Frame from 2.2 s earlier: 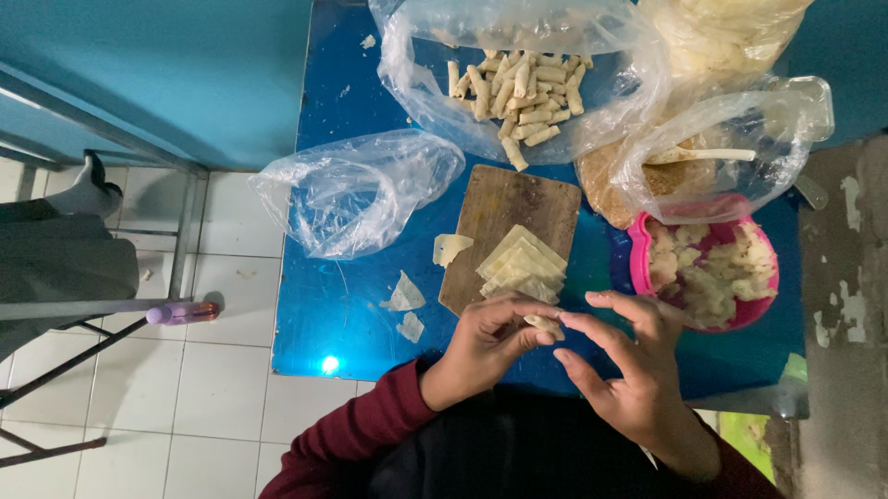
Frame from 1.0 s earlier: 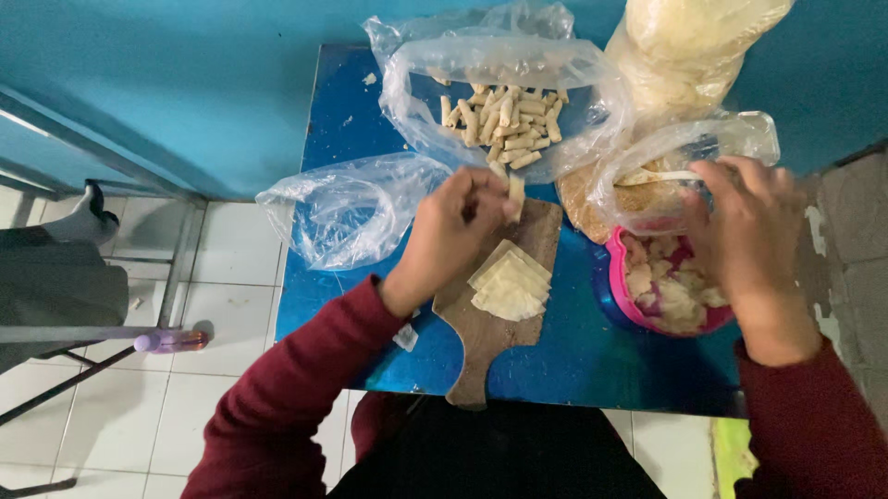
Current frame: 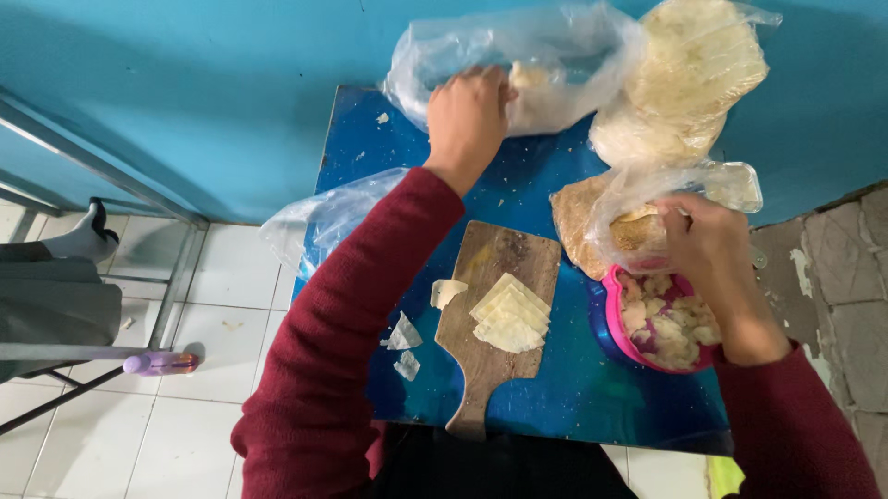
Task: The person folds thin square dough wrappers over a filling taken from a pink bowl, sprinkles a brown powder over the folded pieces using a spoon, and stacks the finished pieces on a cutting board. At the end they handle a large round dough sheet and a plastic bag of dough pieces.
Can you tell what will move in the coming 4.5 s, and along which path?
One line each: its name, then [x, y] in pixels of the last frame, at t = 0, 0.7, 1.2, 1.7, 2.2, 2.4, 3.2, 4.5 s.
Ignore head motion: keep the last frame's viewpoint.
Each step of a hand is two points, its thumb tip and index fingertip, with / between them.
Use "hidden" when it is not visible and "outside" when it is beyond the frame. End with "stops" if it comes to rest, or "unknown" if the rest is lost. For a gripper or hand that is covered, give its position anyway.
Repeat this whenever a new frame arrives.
white plastic spoon: [647, 212] [656, 226] [683, 235] [659, 270] [544, 326] [539, 326] [657, 276] [643, 237]
clear plastic bag of dough rolls: [513, 69] [513, 146] stops
torn dough wrapper piece: [447, 291] [447, 291] [447, 291] [449, 296] [460, 286] [465, 288] [456, 300] [443, 302]
left hand: [510, 86]/[499, 91] [483, 226]/[490, 214] [454, 294]/[451, 288] [446, 294]/[452, 281] [456, 290]/[455, 280] [462, 298]/[463, 286] [441, 310]/[449, 284] [504, 346]/[506, 335]
right hand: [663, 206]/[659, 199] [680, 219]/[671, 214] [730, 239]/[722, 234] [716, 282]/[703, 280] [585, 332]/[576, 322] [582, 340]/[572, 327] [714, 291]/[701, 287] [542, 348]/[552, 328]

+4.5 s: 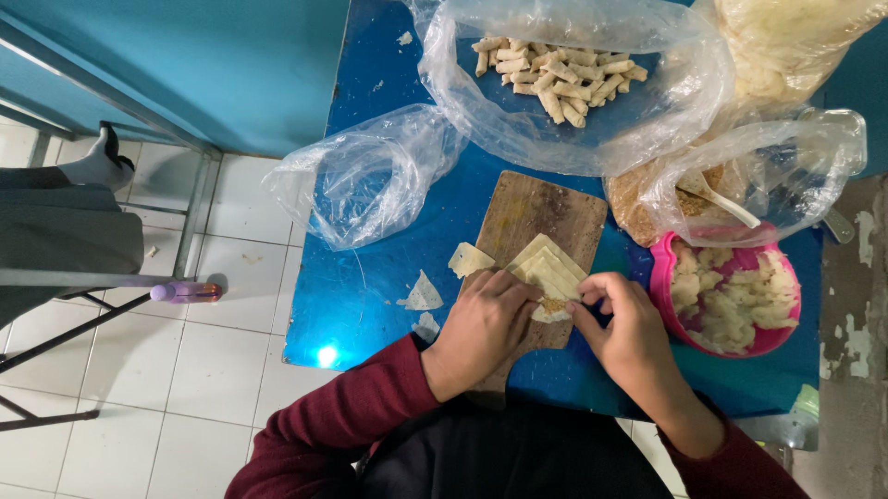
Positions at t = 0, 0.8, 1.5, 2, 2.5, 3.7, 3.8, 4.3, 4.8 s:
right hand: [571, 310]/[584, 290] [566, 308]/[582, 287] [567, 315]/[559, 295] [561, 306]/[555, 288] [557, 298]/[558, 291] [553, 318]/[553, 292] [551, 318]/[551, 290] [549, 302]/[548, 287] [557, 284]/[554, 273]

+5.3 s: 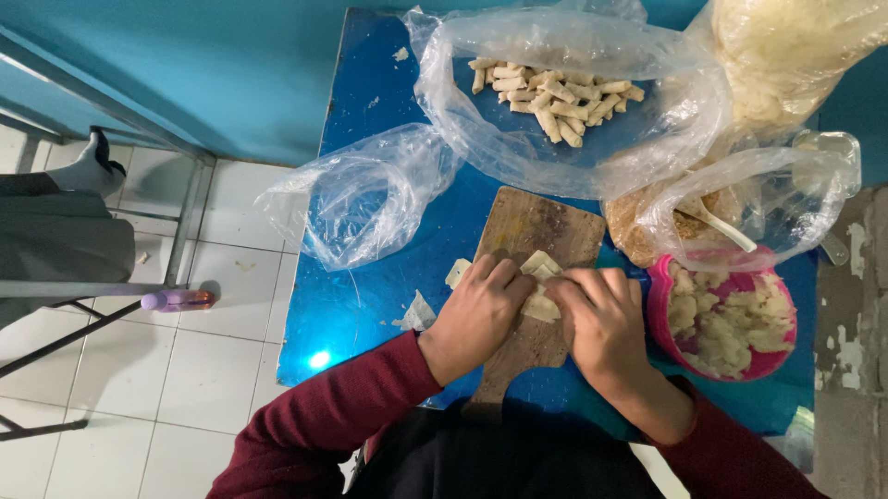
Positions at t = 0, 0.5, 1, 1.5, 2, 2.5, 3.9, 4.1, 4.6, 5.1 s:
white plastic spoon: [715, 223] [715, 223] [715, 223] [715, 223] [702, 198] [711, 192] [677, 279] [591, 294] [581, 296] [581, 295]
thin square dough wrapper: [542, 281] [536, 261] [565, 246] [445, 240] [362, 227] [369, 215] hidden hidden hidden hidden
torn dough wrapper piece: [458, 272] [458, 272] [458, 272] [458, 272] [458, 272] [458, 272] hidden hidden hidden [476, 266]
left hand: [517, 311]/[531, 286] [524, 294]/[529, 259] [529, 277]/[525, 251] [437, 253]/[442, 231] [345, 236]/[343, 191] [367, 219]/[361, 215] [511, 265]/[523, 232] [507, 287]/[516, 251] [482, 268]/[484, 246] [462, 259]/[463, 252]
right hand: [559, 300]/[547, 284] [561, 301]/[547, 258] [585, 256]/[582, 226] [651, 266]/[653, 229] [736, 215]/[751, 210] [737, 201]/[744, 208] [726, 288]/[716, 273] [637, 297]/[627, 284] [625, 309]/[613, 292] [628, 306]/[615, 293]

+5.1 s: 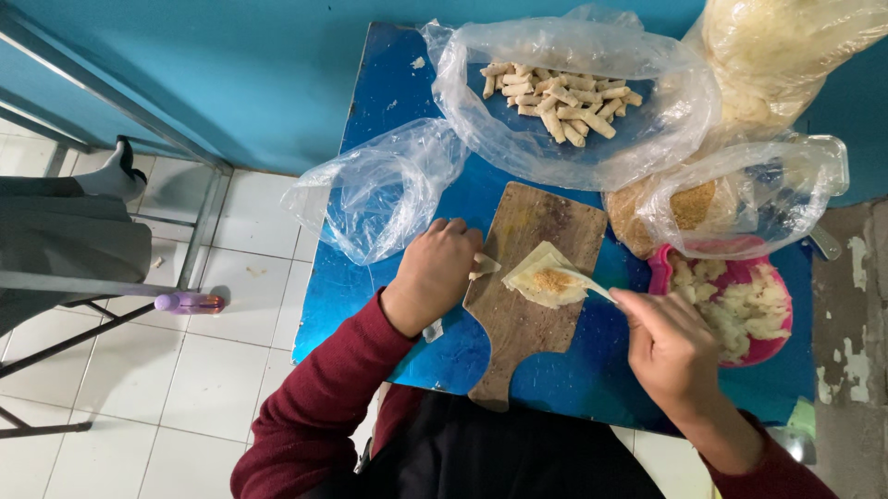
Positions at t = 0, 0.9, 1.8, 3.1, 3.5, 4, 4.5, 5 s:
white plastic spoon: [586, 281] [705, 215] stops
torn dough wrapper piece: [484, 265] [511, 244] [497, 236] stops
left hand: [471, 259]/[472, 252] [505, 252]/[505, 235] [537, 300]/[531, 290] [538, 313]/[543, 287] [543, 302]/[538, 285] [533, 310]/[537, 293] [527, 299]/[532, 282] [528, 312]/[538, 291]
right hand: [632, 302]/[619, 289] [732, 233]/[755, 203] [569, 306]/[579, 289] [563, 307]/[562, 295] [556, 307]/[562, 300] [560, 309]/[550, 294] [560, 302]/[565, 290] [567, 304]/[555, 293]

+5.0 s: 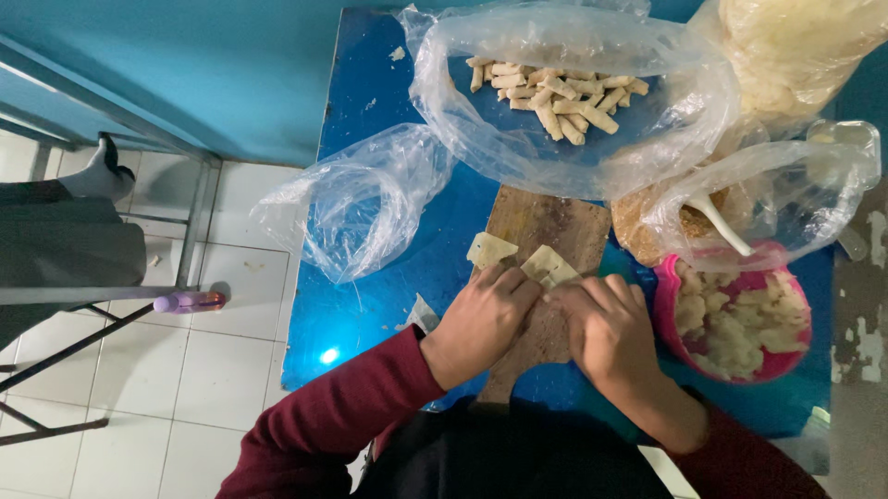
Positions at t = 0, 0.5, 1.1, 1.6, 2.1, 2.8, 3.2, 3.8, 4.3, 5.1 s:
thin square dough wrapper: [545, 290] [546, 284] [545, 254] [556, 288] [541, 219] [517, 115] stops
torn dough wrapper piece: [490, 249] [490, 249] [490, 249] [490, 249] [505, 251] [521, 253] [559, 268] stops
left hand: [527, 315]/[537, 294] [535, 304]/[533, 291] [524, 285]/[529, 250] [558, 305]/[565, 292] [527, 191]/[542, 162] [515, 244]/[516, 234] [547, 264]/[555, 241] [538, 269]/[534, 253] [542, 301]/[537, 284] [545, 304]/[538, 287]
right hand: [568, 307]/[555, 295] [563, 303]/[554, 284] [568, 284]/[555, 257] [580, 289]/[582, 253] [679, 344]/[697, 318] [673, 343]/[688, 323] [677, 345]/[694, 326] [671, 351]/[701, 330] [591, 282]/[555, 246] [592, 270]/[551, 230]

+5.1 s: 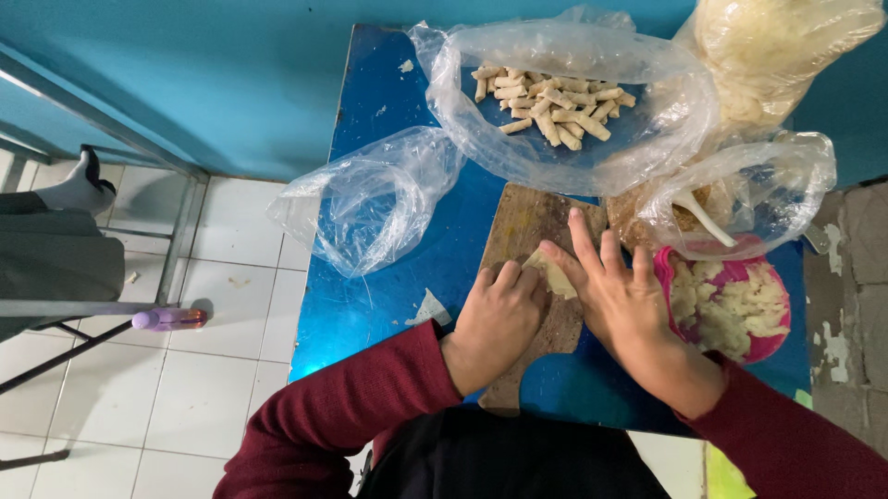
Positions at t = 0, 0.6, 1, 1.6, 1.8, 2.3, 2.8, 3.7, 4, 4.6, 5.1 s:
white plastic spoon: [702, 216] [702, 216] [702, 216] [702, 216] [700, 216] [694, 211] [695, 196] [608, 269] [583, 268] stops
left hand: [541, 305]/[534, 289] [542, 302]/[534, 286] [536, 304]/[534, 291] [523, 283]/[533, 261] [520, 268]/[516, 255] [519, 277]/[510, 268] [528, 271]/[513, 262] [527, 274]/[529, 255] [528, 273]/[529, 254] [531, 273]/[535, 254] [533, 270]/[537, 251]
right hand: [583, 274]/[545, 236] [604, 261]/[560, 225] [600, 303]/[571, 266] [708, 260]/[695, 250] [726, 246]/[726, 226] [703, 226]/[704, 214] [696, 190]/[694, 185] [651, 280]/[646, 267] [625, 284]/[616, 271] [627, 286]/[615, 273] [631, 281]/[621, 266]

